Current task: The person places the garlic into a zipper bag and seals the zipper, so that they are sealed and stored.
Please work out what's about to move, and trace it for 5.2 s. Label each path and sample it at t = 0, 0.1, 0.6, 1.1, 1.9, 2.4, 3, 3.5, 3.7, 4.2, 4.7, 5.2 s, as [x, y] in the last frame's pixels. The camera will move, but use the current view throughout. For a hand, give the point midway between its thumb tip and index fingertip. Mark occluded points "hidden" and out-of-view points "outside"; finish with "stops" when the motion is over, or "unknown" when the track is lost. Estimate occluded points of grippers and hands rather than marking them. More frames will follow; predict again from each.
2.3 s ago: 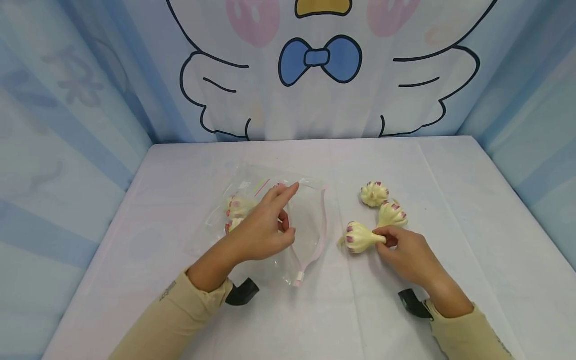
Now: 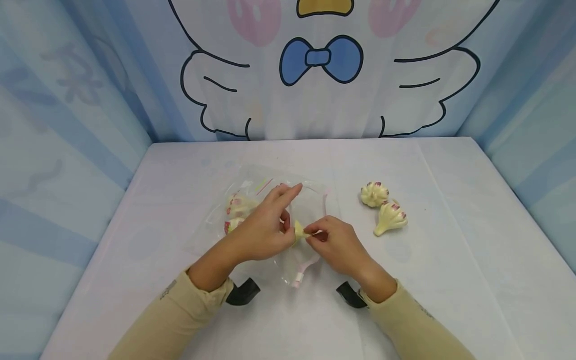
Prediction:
right hand: [308, 236] [309, 234] [306, 229] [300, 233] [291, 239] [306, 234] [358, 218] [388, 213] [395, 212] [393, 209] [386, 211] [382, 213]

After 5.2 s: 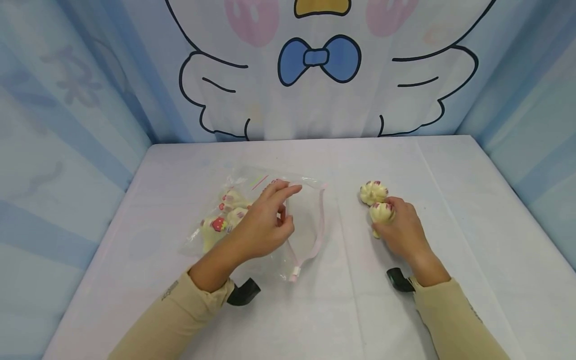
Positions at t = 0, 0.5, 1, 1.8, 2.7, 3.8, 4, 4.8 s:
garlic bulb: [381, 213] [380, 213] [378, 215] [362, 211] [332, 220] [301, 239] [299, 236] [271, 218]
right hand: [382, 212] [384, 211] [383, 213] [372, 214] [351, 222] [310, 239] [306, 239] [298, 241]

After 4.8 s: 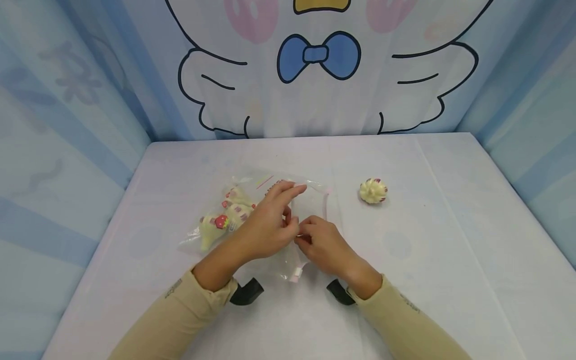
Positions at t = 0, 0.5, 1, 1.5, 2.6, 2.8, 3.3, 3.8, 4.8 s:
garlic bulb: [271, 216] [255, 206] [257, 204] stops
right hand: [297, 238] [296, 230] [294, 231] [294, 228] [299, 224] [299, 224] [301, 224] [295, 232] [319, 227]

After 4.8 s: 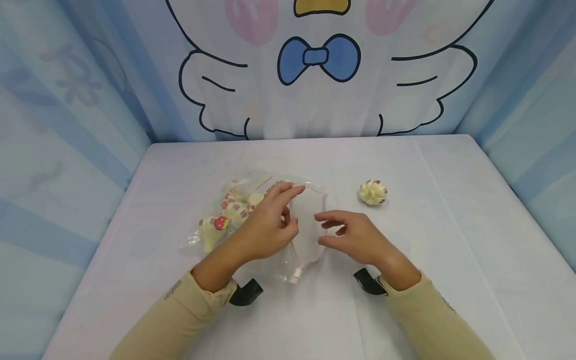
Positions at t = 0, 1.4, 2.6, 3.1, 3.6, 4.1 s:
garlic bulb: [373, 192] [372, 192] [366, 195] [364, 200] [360, 204] [350, 213]
right hand: [319, 228] [374, 192] [375, 195] [378, 202] [374, 208] [366, 215]

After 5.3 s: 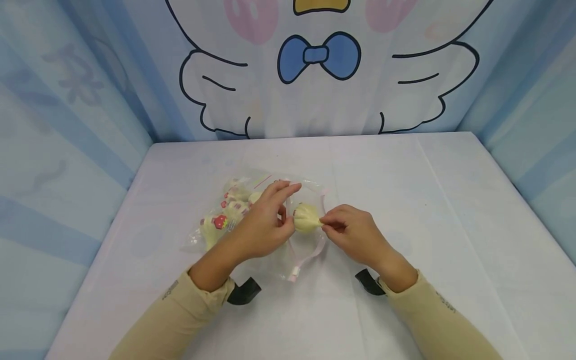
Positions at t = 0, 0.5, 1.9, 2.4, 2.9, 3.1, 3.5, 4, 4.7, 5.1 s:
garlic bulb: [307, 218] [300, 222] hidden hidden hidden hidden hidden hidden [273, 225] [274, 219]
left hand: [299, 202] [298, 202] [299, 202] [300, 203] [300, 201] [299, 201] [300, 203] [303, 239] [287, 271] [274, 266]
right hand: [324, 225] [314, 225] [300, 229] [326, 206] [325, 198] [326, 197] [327, 195] [327, 194] [325, 195] [333, 191]

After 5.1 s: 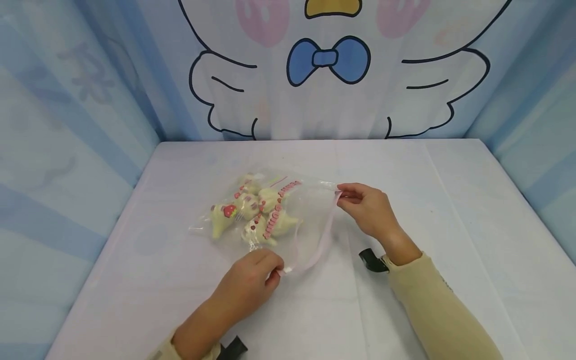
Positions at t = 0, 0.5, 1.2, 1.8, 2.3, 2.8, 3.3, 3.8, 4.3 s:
clear zipper bag with pink seal: [273, 215] [277, 208] [279, 206] stops
garlic bulb: [255, 231] [257, 218] stops
garlic bulb: [269, 199] [275, 188] [278, 186] stops
garlic bulb: [281, 221] [283, 209] [285, 204] [287, 209] stops
left hand: [280, 267] [270, 263] [278, 267] [278, 259] [277, 258] stops
right hand: [340, 194] [347, 187] [352, 182] [348, 192] [286, 247] [287, 245] [301, 236] [310, 232] [317, 227]

